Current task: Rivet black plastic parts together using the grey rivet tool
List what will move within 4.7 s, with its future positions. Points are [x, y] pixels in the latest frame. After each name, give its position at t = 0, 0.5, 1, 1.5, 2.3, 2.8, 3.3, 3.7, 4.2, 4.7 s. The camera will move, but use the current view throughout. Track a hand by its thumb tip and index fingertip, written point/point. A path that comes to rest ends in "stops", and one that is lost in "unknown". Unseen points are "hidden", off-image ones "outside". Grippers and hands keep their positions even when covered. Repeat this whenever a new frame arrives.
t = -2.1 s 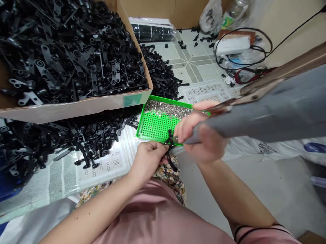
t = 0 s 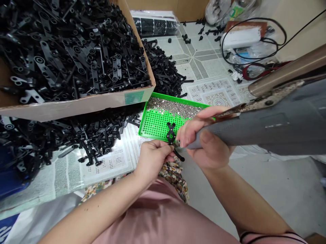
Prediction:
black plastic linkage assembly: [172, 142] [143, 171] hidden hidden hidden hidden hidden hidden hidden hidden
left hand: [174, 146]/[173, 151] [134, 188]/[139, 183] unknown

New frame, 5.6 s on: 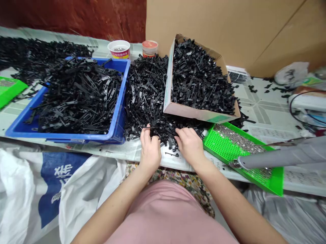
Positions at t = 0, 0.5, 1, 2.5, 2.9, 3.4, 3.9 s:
black plastic linkage assembly: hidden hidden [149, 124] [172, 154] [168, 158] [174, 155] [183, 153]
left hand: [157, 141]/[160, 140] [150, 141]/[153, 138] [148, 127]/[149, 125] [173, 156]/[173, 165] [170, 160]/[170, 164] [176, 156]/[173, 164] [184, 154]/[184, 157]
right hand: [176, 136]/[174, 131] [182, 139]/[179, 136] [192, 145]/[188, 139] [177, 160]/[178, 162] [178, 149]/[175, 151] [182, 149]/[175, 150] [214, 94]/[219, 88]

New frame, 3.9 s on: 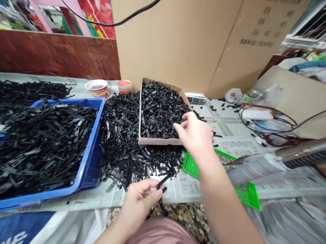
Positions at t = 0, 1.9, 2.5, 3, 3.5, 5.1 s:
grey rivet tool: [257, 169] [257, 169] [256, 167] [303, 167] [306, 173] hidden
black plastic linkage assembly: [161, 190] [181, 196] [194, 199] [212, 191] [216, 193] [215, 193]
left hand: [162, 191]/[163, 193] [186, 202]/[183, 190] [197, 192]/[198, 198] [214, 184]/[215, 190] [219, 186]/[217, 190] [216, 185]/[215, 193]
right hand: [177, 127]/[181, 121] [185, 186]/[176, 177] [236, 190]/[234, 170] [278, 171]/[263, 156] [274, 175]/[254, 162] unknown

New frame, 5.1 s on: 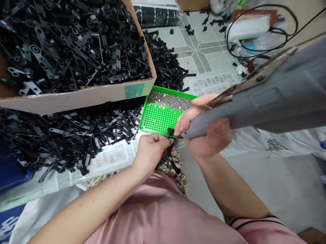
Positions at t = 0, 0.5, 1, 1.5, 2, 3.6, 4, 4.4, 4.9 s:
grey rivet tool: hidden [310, 98] [312, 100] [308, 96] hidden hidden hidden [313, 98] [309, 113]
black plastic linkage assembly: [171, 148] [173, 143] [173, 142] [173, 143] [174, 142] [173, 143] [172, 142] [174, 141] [174, 140]

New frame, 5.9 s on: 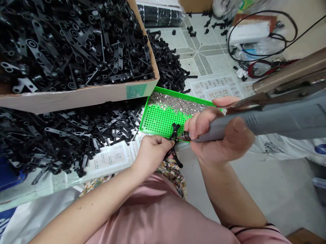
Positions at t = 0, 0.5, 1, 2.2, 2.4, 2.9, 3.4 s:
grey rivet tool: hidden hidden hidden [324, 111] hidden [279, 114] hidden
black plastic linkage assembly: [174, 144] [174, 144] [174, 145] [175, 137] stops
left hand: [174, 141]/[171, 153] [174, 141]/[171, 153] [174, 141]/[172, 153] [177, 144]/[174, 146] stops
right hand: [237, 117]/[222, 105] [240, 123]/[223, 107] unknown

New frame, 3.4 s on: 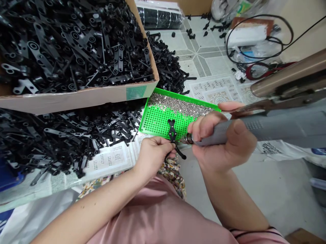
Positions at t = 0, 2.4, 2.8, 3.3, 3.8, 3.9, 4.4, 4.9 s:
grey rivet tool: [265, 126] [215, 119] stops
black plastic linkage assembly: hidden hidden [33, 154] [29, 183] [82, 180] [89, 173] [89, 178] [82, 180]
right hand: [240, 118]/[225, 108] [16, 185]/[24, 172] [42, 160]/[34, 153] [66, 178]/[30, 178] [104, 169]/[94, 158] [114, 152]/[111, 146] [96, 166]/[95, 169] [64, 157]/[59, 150]

